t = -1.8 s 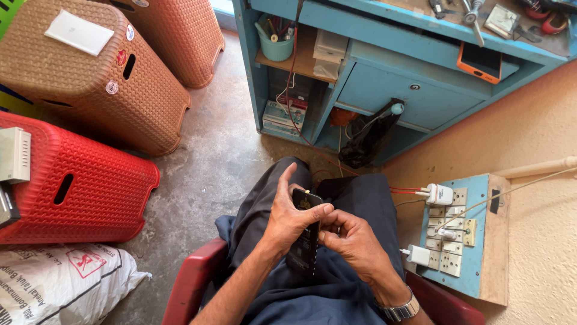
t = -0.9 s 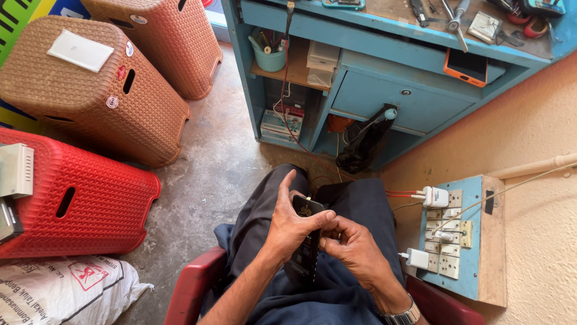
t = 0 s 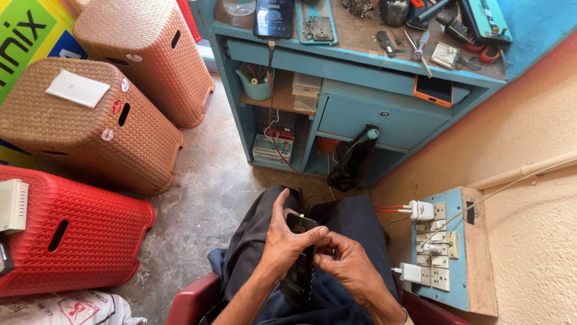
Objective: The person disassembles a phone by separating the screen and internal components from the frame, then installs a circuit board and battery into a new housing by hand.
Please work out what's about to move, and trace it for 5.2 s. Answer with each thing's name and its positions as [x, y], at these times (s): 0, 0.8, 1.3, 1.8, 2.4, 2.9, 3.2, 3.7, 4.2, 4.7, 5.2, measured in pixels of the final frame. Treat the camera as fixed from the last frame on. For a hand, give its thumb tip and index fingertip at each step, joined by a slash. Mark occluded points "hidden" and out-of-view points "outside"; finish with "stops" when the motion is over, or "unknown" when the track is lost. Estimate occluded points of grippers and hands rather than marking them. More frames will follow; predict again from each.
backless phone with black printed screen film: [301, 258] [302, 259] [302, 257] [302, 258] [304, 259] [304, 259] [304, 258] [304, 259] [308, 255] [316, 245] [317, 244]
left hand: [324, 230]/[286, 190] [326, 230]/[288, 191] [327, 230]/[287, 190] [327, 230]/[288, 190] [327, 228]/[289, 191] [328, 229]/[289, 191] [328, 228]/[289, 191] [327, 226]/[288, 192] [327, 219]/[285, 191] [318, 217]/[301, 187] [318, 217]/[303, 188]
right hand: [313, 258]/[310, 250] [317, 257]/[313, 249] [317, 257]/[314, 249] [318, 256]/[315, 249] [320, 256]/[315, 248] [320, 256]/[316, 247] [319, 255]/[316, 247] [320, 255]/[315, 246] [318, 247]/[315, 235] [331, 233]/[322, 225] [332, 233]/[323, 224]

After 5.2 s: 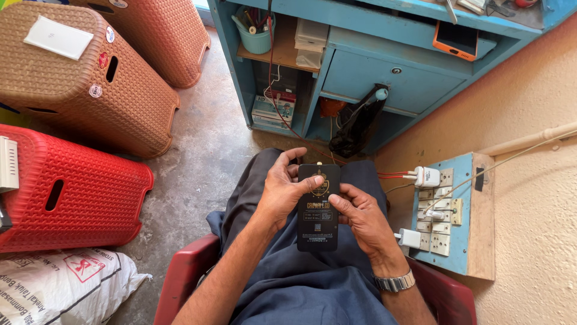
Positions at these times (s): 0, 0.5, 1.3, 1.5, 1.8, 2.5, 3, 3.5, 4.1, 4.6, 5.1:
backless phone with black printed screen film: [318, 208] [325, 201] [325, 202] [319, 205] [294, 196] [307, 185] [300, 189] [299, 190] [300, 191] [301, 190] [295, 198]
left hand: [321, 179]/[305, 150] [326, 181]/[338, 176] [323, 189]/[349, 178] [314, 189]/[342, 181] [270, 175]/[312, 168] [315, 194]/[314, 167] [313, 206]/[318, 168] [312, 209]/[316, 168] [312, 209]/[318, 170] [312, 208]/[319, 171] [307, 208]/[312, 178]
right hand: [334, 196]/[324, 188] [342, 194]/[334, 186] [341, 225]/[331, 222] [350, 230]/[342, 223] [357, 241]/[375, 217] [326, 203]/[337, 175] [328, 202]/[335, 177] [330, 201]/[335, 177] [331, 201]/[335, 177] [334, 203]/[334, 176] [329, 207]/[332, 182]

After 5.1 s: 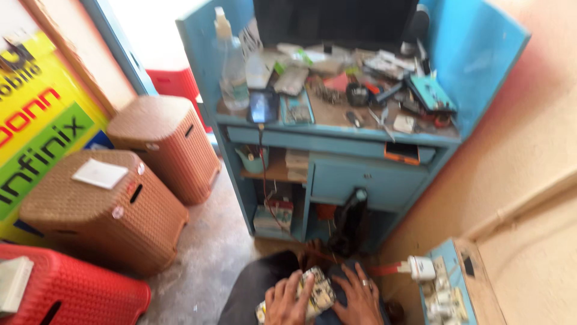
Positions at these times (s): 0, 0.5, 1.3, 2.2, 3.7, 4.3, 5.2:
backless phone with black printed screen film: [296, 298] [292, 288] [297, 288] outside outside [323, 320] [284, 305]
left hand: [309, 309]/[309, 275] [305, 304]/[306, 263] [309, 302]/[307, 262] [314, 295]/[319, 299] [319, 297]/[321, 295] [310, 287]/[316, 288] [252, 269]/[282, 242]
right hand: [335, 305]/[335, 276] [329, 286]/[329, 260] [338, 277]/[331, 271] [340, 293]/[336, 297] [335, 296]/[331, 298] [332, 290]/[320, 294] [318, 309]/[297, 318]

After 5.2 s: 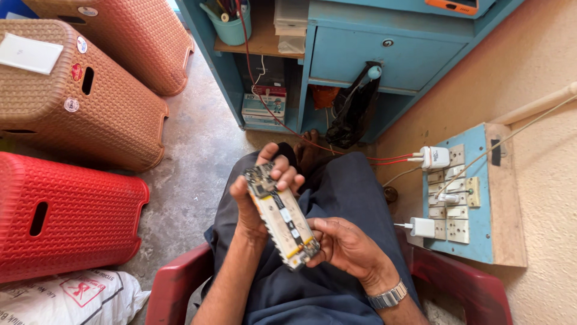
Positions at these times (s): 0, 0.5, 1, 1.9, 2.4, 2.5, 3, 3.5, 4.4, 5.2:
backless phone with black printed screen film: [282, 216] [269, 214] [271, 214] [274, 210] [274, 201] [275, 201] [301, 191] [312, 186] [313, 188] [472, 216]
left hand: [241, 179]/[276, 147] [220, 178]/[262, 136] [221, 178]/[264, 134] [231, 174]/[268, 135] [233, 166]/[263, 136] [235, 165]/[263, 137] [282, 158]/[272, 149] [294, 161]/[289, 150] [300, 165]/[301, 158] [357, 189]/[397, 194]
right hand: [319, 218]/[296, 227] [307, 244]/[287, 232] [307, 236]/[289, 234] [311, 227]/[296, 220] [299, 246]/[305, 234] [301, 241]/[305, 234] [319, 218]/[321, 201] [335, 208]/[327, 201] [330, 208]/[321, 207] unknown

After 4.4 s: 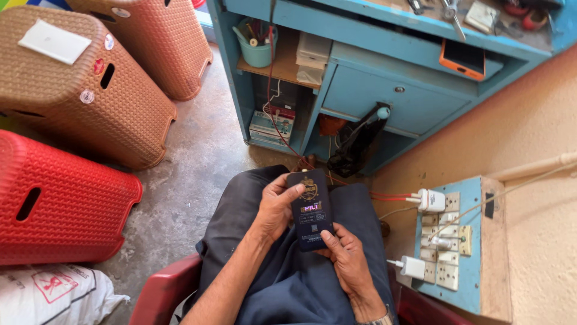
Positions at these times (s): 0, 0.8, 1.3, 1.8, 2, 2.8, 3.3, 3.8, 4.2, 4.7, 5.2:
backless phone with black printed screen film: [311, 209] [460, 258] [453, 278] [324, 211] [314, 205] [305, 203] stops
left hand: [301, 186]/[303, 178] [354, 217]/[391, 227] [376, 231]/[416, 252] [302, 190]/[342, 192] [292, 184]/[330, 183] [281, 181]/[321, 178] stops

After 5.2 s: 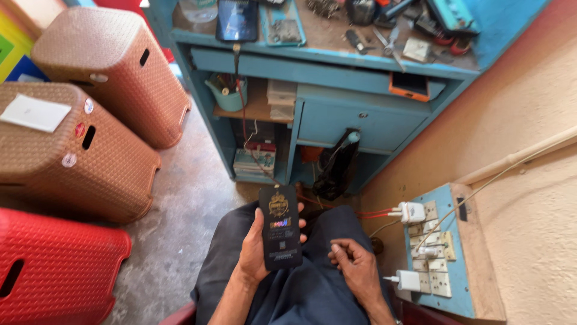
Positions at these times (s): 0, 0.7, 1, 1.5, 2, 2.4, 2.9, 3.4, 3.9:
left hand: [256, 207]/[294, 201] [255, 207]/[293, 199] [255, 207]/[293, 199] [256, 206]/[296, 202] [255, 205]/[295, 200] [245, 206]/[280, 196] [247, 207]/[281, 196] [250, 207]/[285, 197] [258, 210]/[296, 206]
right hand: [335, 247]/[331, 243] [336, 246]/[333, 241] [336, 246]/[333, 242] [336, 246]/[332, 241] [334, 244]/[331, 240] [311, 253]/[311, 251] [303, 257]/[304, 255] [304, 257]/[306, 255] [316, 239]/[318, 236]

